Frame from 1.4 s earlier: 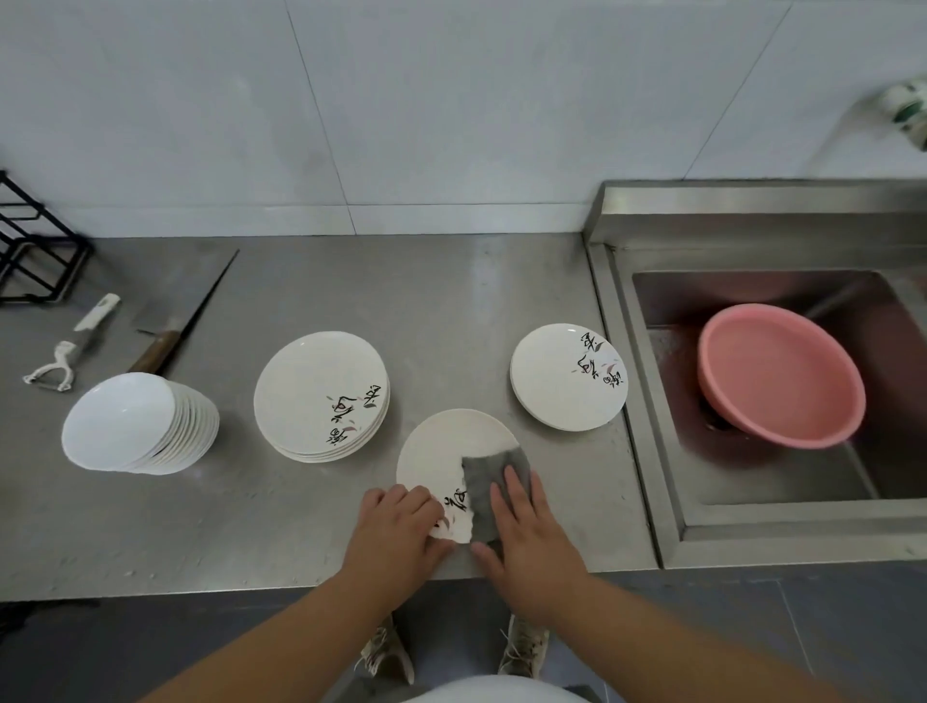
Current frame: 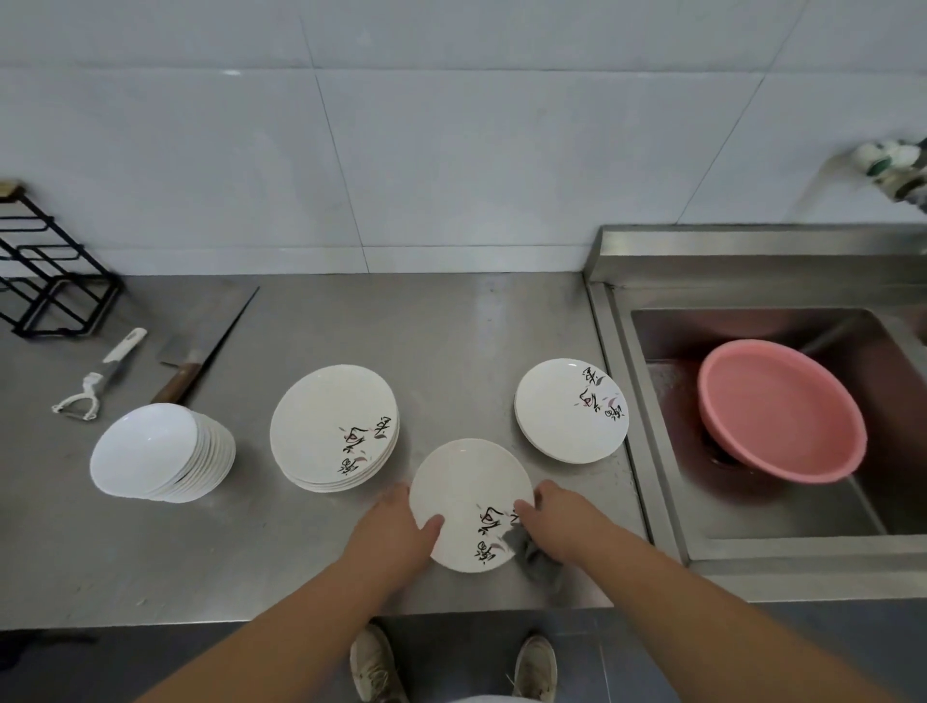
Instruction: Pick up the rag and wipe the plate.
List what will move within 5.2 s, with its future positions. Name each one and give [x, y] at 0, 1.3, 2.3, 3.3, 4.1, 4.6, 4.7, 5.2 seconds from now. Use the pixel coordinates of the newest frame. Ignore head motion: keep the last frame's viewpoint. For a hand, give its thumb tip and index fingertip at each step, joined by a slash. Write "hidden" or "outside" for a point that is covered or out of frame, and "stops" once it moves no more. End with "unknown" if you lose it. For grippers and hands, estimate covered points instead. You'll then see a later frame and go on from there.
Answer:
gray rag: [535, 555] [510, 237] [469, 229] [566, 229] [538, 316] [561, 268] [555, 233] [560, 242]
white plate with black calligraphy: [472, 504] [463, 300] [509, 340] [500, 305] [466, 286] [478, 274] [474, 296] [470, 266]
left hand: [439, 515]/[416, 488] [413, 292]/[418, 257] [466, 308]/[470, 265] [427, 311]/[434, 256] [403, 291]/[417, 240] [424, 282]/[421, 235] [406, 275]/[425, 235] [414, 277]/[417, 222]
right hand: [520, 498]/[538, 504] [502, 306]/[516, 239] [495, 248]/[469, 196] [602, 246]/[595, 183] [507, 389]/[570, 273] [532, 308]/[587, 228] [578, 246]/[575, 194] [555, 277]/[603, 202]

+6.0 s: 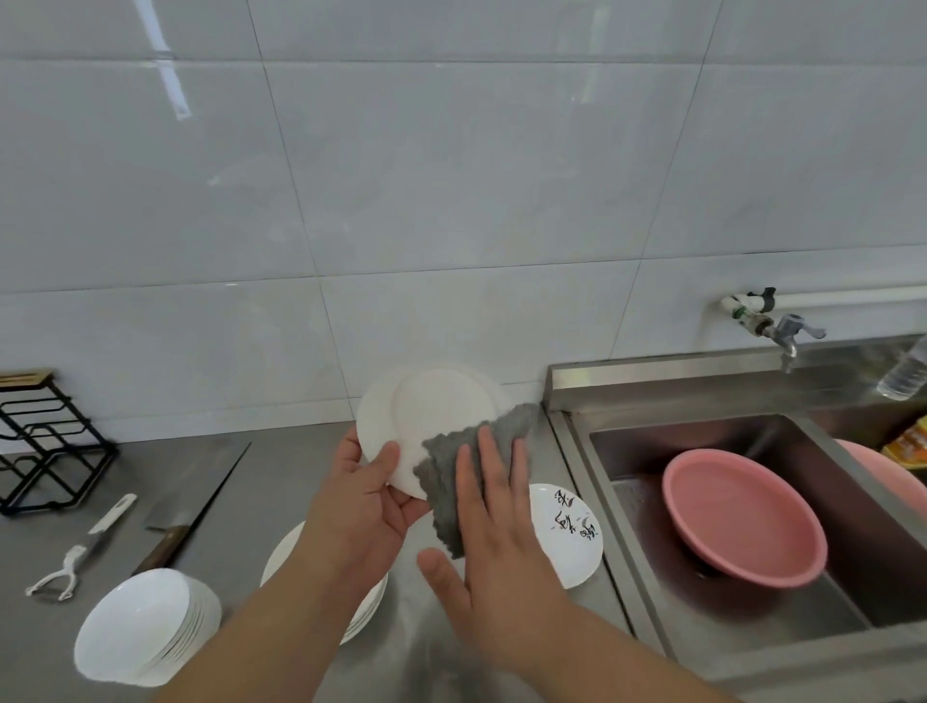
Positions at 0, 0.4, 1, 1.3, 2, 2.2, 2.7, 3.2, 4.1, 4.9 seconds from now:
gray rag: [466, 471] [452, 471] [559, 630] [601, 667] [618, 547] [611, 541] [599, 529] [590, 522] [384, 570] [461, 607]
white plate with black calligraphy: [435, 435] [446, 433] [470, 547] [509, 583] [561, 553] [558, 541] [553, 533] stops
white plate with black calligraphy: [324, 580] [324, 580] [324, 580] [324, 580] [324, 580] [324, 580] [324, 580] [324, 580] [198, 505] [265, 568]
left hand: [396, 443]/[396, 410] [412, 446]/[406, 415] [422, 527]/[437, 513] [467, 552]/[468, 559] [509, 550]/[509, 525] [510, 534]/[494, 508] [508, 529]/[496, 518] [498, 524]/[481, 507] [287, 594]/[267, 575] [325, 635]/[324, 616]
right hand: [422, 539]/[468, 446] [402, 547]/[427, 460] [547, 538]/[556, 586] [591, 581]/[580, 630] [621, 566]/[608, 544] [609, 549]/[610, 539] [598, 534]/[602, 521] [583, 524]/[588, 502] [368, 581]/[380, 546] [451, 618]/[449, 609]

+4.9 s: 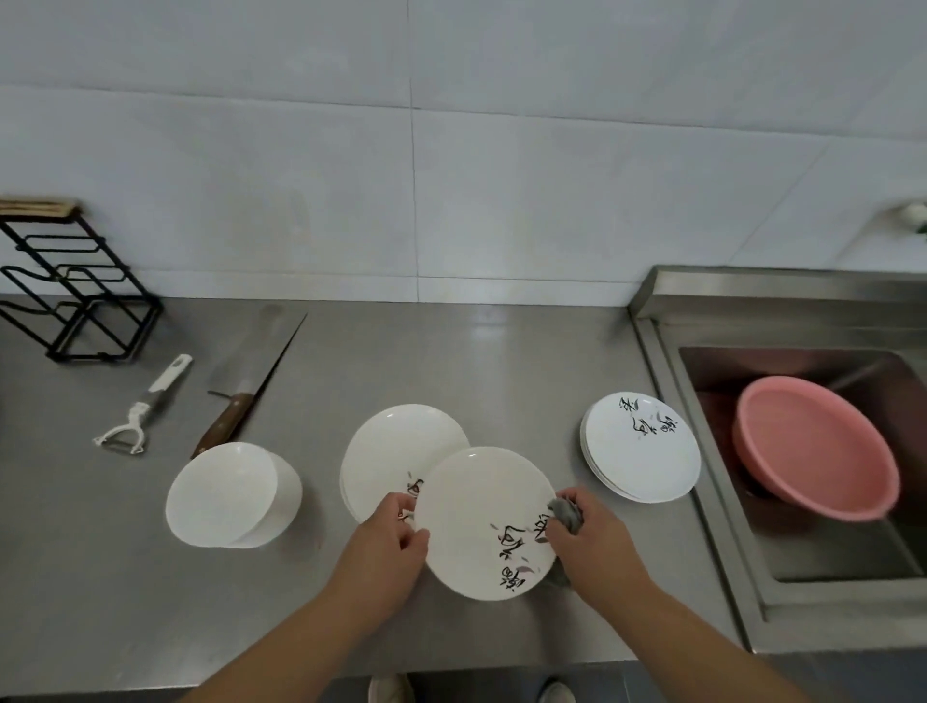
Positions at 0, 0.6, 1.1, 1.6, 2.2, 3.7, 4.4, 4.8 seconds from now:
gray rag: [565, 519] [605, 564] [593, 549] [549, 556] [544, 555] [532, 539] [541, 532] [545, 576]
white plate with black calligraphy: [485, 522] [538, 578] [539, 576] [537, 576] [542, 578] [540, 584] [531, 592] [532, 583]
left hand: [423, 529]/[421, 510] [489, 593]/[479, 586] [478, 598]/[483, 591] [501, 615]/[487, 562] [498, 604]/[490, 544] [550, 639]/[540, 568] [516, 658]/[495, 579] [519, 656]/[479, 576]
right hand: [553, 527]/[552, 519] [596, 568]/[594, 556] [593, 542]/[587, 498] [544, 627]/[532, 566] [582, 579]/[589, 564] [564, 542]/[566, 530] [548, 616]/[549, 542] [534, 665]/[516, 591]

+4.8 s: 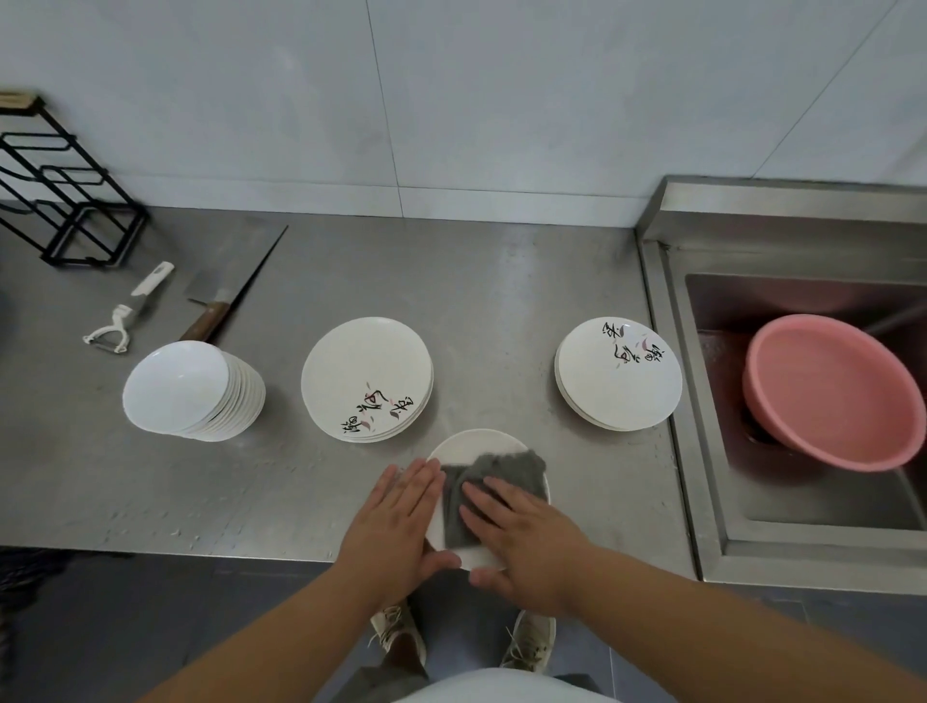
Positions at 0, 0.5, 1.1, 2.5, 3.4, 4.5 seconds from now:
gray rag: [492, 490] [493, 482] [528, 484] [554, 505] [543, 512] [522, 535]
white plate with black calligraphy: [485, 497] [489, 483] [491, 471] [502, 466] [494, 470] [486, 463]
left hand: [458, 559]/[433, 486] [452, 536]/[436, 473] [460, 529]/[437, 494] [478, 522]/[466, 504] [482, 542]/[466, 514] [474, 531]/[451, 479]
right hand: [465, 566]/[466, 503] [459, 574]/[456, 494] [511, 554]/[517, 503] [503, 550]/[531, 495] [505, 563]/[521, 498] [527, 512]/[521, 516]

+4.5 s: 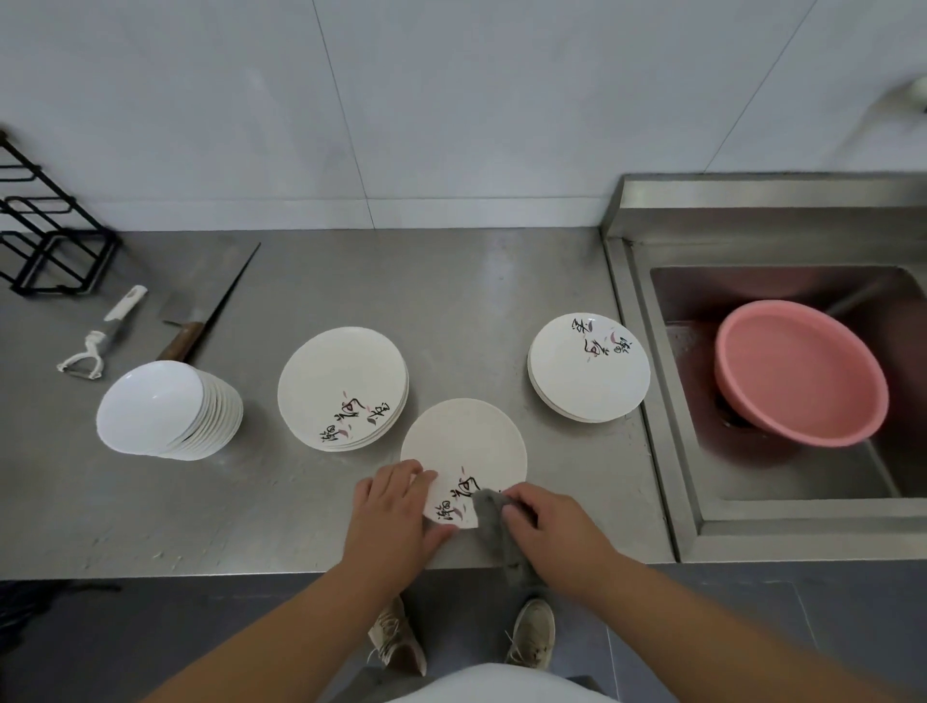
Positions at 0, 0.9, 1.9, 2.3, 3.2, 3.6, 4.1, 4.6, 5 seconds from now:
gray rag: [501, 529] [553, 416] [551, 177] [502, 229] [626, 127] [611, 191] [621, 140] [599, 160] [612, 172]
white plate with black calligraphy: [463, 462] [497, 382] [476, 245] [464, 196] [538, 229] [541, 271] [520, 210] [520, 238] [516, 227]
left hand: [456, 530]/[431, 481] [429, 361]/[421, 389] [415, 243]/[427, 201] [389, 199]/[403, 149] [445, 231]/[457, 167] [464, 204]/[498, 182] [459, 204]/[481, 145] [460, 199]/[474, 142] [453, 223]/[456, 161]
right hand: [505, 507]/[499, 511] [587, 347]/[560, 379] [474, 273]/[548, 145] [451, 368]/[490, 219] [609, 163]/[640, 36] [609, 201]/[595, 111] [609, 162]/[650, 67] [580, 186]/[592, 97] [597, 186]/[639, 118]

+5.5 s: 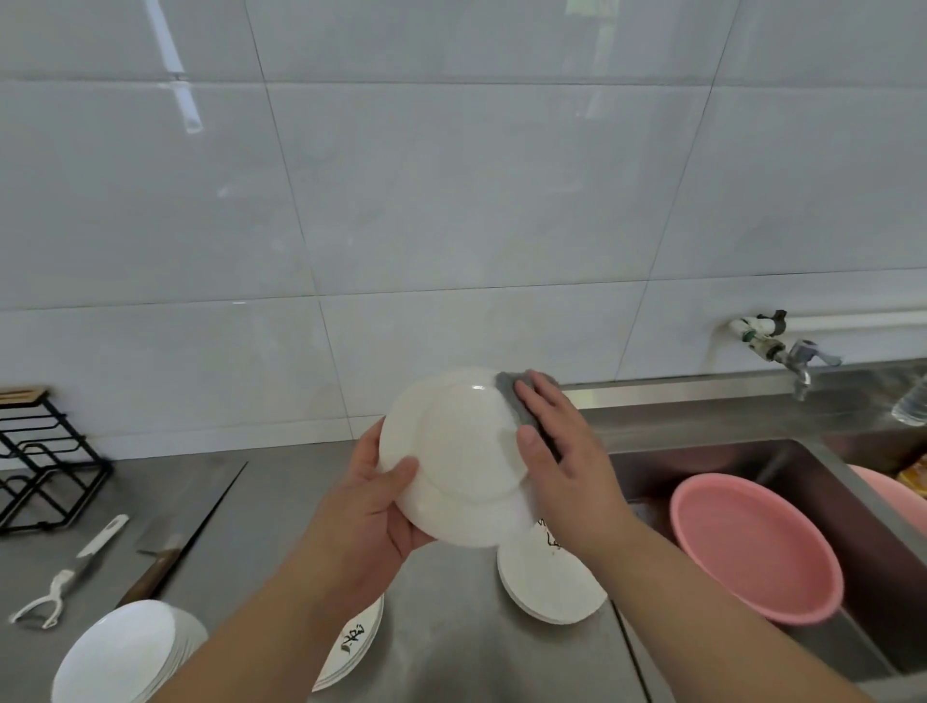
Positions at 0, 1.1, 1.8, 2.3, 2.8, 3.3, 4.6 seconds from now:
gray rag: [524, 406] [511, 581] [632, 629] [628, 580] [619, 567] [567, 566] [431, 616]
white plate with black calligraphy: [463, 457] [428, 509] [556, 568] [567, 566] [559, 558] stops
white plate with black calligraphy: [332, 629] [332, 629] [332, 629] [332, 629] [332, 629] [332, 629] [356, 641]
left hand: [418, 459]/[418, 413] [379, 508]/[390, 465] [501, 520]/[523, 540] [525, 570]/[506, 533] [519, 563]/[498, 535] [450, 566]/[435, 540] [293, 632]/[292, 610]
right hand: [522, 424]/[523, 378] [506, 482]/[487, 486] [623, 583]/[621, 584] [616, 579]/[613, 553] [605, 565]/[605, 532] [545, 562]/[553, 524] [416, 626]/[412, 601]

